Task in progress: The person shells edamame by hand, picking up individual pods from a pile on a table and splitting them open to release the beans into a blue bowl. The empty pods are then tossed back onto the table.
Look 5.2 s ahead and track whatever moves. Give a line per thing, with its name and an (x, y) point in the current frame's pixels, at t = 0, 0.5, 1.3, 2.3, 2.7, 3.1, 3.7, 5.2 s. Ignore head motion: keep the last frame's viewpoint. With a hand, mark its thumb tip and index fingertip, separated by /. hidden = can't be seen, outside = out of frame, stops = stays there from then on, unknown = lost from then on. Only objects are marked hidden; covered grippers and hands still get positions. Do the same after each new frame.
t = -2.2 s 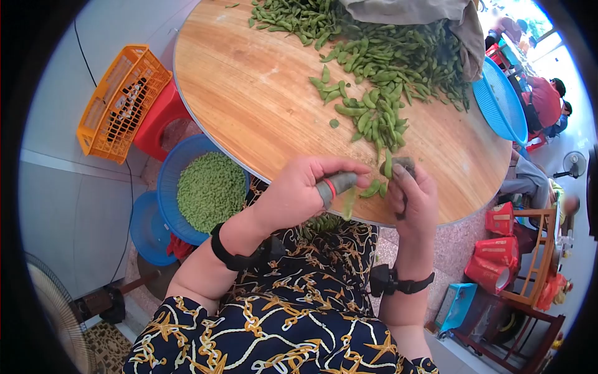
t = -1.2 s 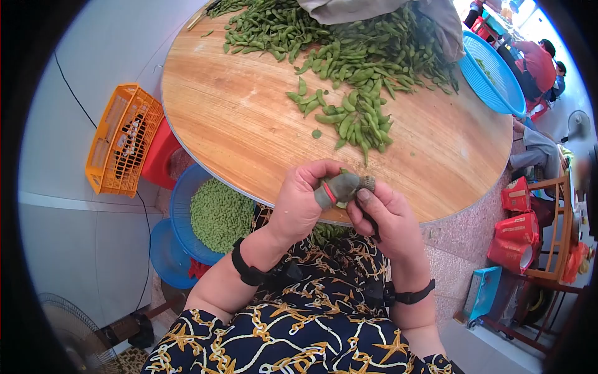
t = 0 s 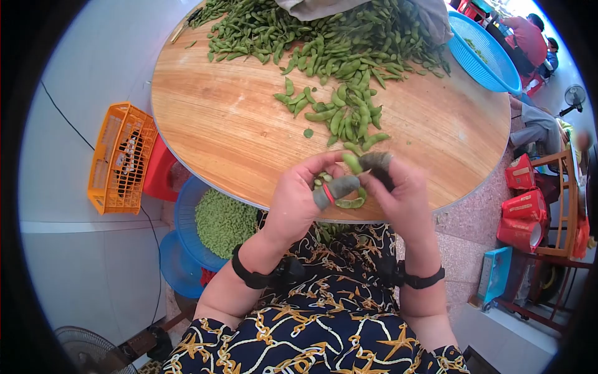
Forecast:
green edamame pod: (352, 164) (343, 188) (343, 180) (367, 268) hidden hidden hidden hidden
green edamame pod: (353, 148) (353, 148) (353, 148) (353, 148) (355, 162) (357, 179) (341, 173) hidden
green edamame pod: (376, 140) (376, 140) (376, 140) (376, 140) (376, 140) (376, 140) (376, 140) (344, 181)
left hand: (352, 185)/(356, 164) (337, 174)/(345, 176) (342, 190)/(347, 170) (311, 166)/(319, 159) (326, 193)/(333, 185) (348, 186)/(351, 169) (341, 180)/(338, 174) (336, 175)/(337, 168)
right hand: (360, 177)/(366, 168) (358, 193)/(352, 212) (361, 192)/(351, 197) (363, 219)/(365, 232) (364, 156)/(365, 155) (369, 181)/(374, 178) (358, 189)/(352, 205) (363, 196)/(354, 210)

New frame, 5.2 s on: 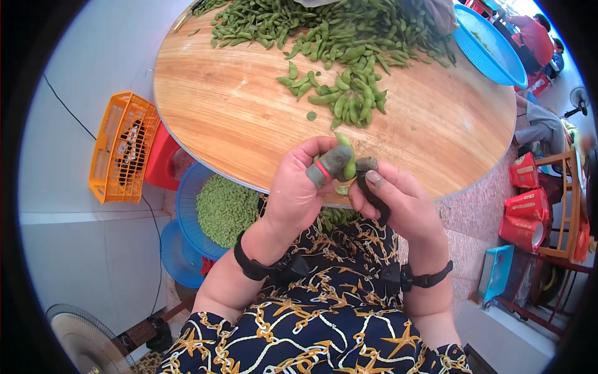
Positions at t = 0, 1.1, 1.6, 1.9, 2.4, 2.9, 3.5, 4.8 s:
green edamame pod: (348, 159) (342, 145) hidden hidden hidden hidden hidden hidden
green edamame pod: hidden hidden (362, 155) (359, 153) (354, 182) (351, 202) (340, 172) hidden
left hand: (339, 154)/(341, 148) (352, 161)/(355, 147) (350, 173)/(360, 147) (345, 159)/(357, 147) (344, 160)/(351, 158) (332, 172)/(340, 173) (338, 160)/(344, 151) (335, 142)/(337, 140)
right hand: (367, 177)/(357, 192) (365, 160)/(367, 162) (359, 169)/(370, 165) (360, 166)/(368, 162) (362, 178)/(367, 178) (359, 187)/(354, 200) (377, 113)/(387, 117) (356, 160)/(347, 173)

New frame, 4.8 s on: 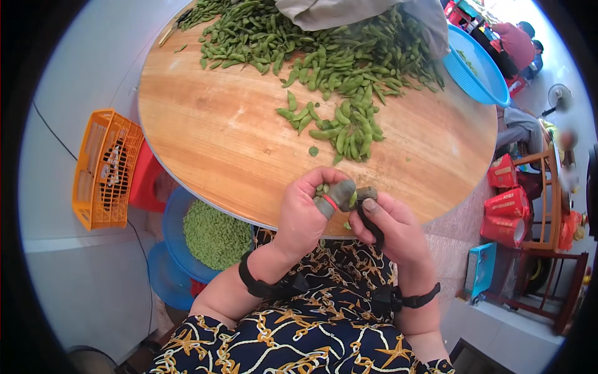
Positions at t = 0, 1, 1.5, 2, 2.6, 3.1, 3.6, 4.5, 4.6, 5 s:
green edamame pod: (352, 198) (375, 227) (375, 227) hidden hidden hidden hidden hidden hidden hidden
green edamame pod: hidden hidden (380, 195) (366, 186) (356, 200) (368, 228) hidden hidden hidden hidden
left hand: (349, 187)/(348, 183) (367, 217)/(378, 208) (374, 206)/(380, 190) (362, 197)/(360, 187) (370, 211)/(368, 201) (367, 209)/(370, 170) (337, 189)/(336, 177) (357, 201)/(360, 194) (353, 190)/(354, 185) (359, 194)/(358, 194)
right hand: (367, 203)/(359, 216) (382, 150)/(390, 151) (391, 196)/(390, 203) (380, 204)/(372, 219) (373, 213)/(369, 223) (376, 195)/(372, 191) (378, 220)/(373, 216) (376, 206)/(373, 222) (374, 211)/(367, 227) (369, 209)/(360, 219)

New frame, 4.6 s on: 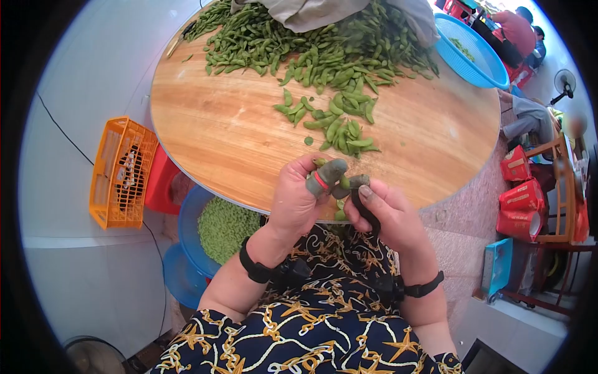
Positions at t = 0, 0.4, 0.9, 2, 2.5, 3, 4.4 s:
green edamame pod: (343, 181) (347, 186) (354, 154) (353, 189) hidden hidden hidden
left hand: (335, 166)/(338, 163) (342, 171)/(344, 173) (349, 162)/(348, 148) (345, 167)/(346, 157) (320, 143)/(328, 140) (340, 155)/(345, 149) (361, 159)/(356, 155)
right hand: (361, 188)/(354, 205) (357, 187)/(348, 198) (369, 169)/(362, 179) (354, 156)/(363, 157) (359, 213)/(358, 204) (377, 148)/(383, 147) (365, 173)/(359, 177)

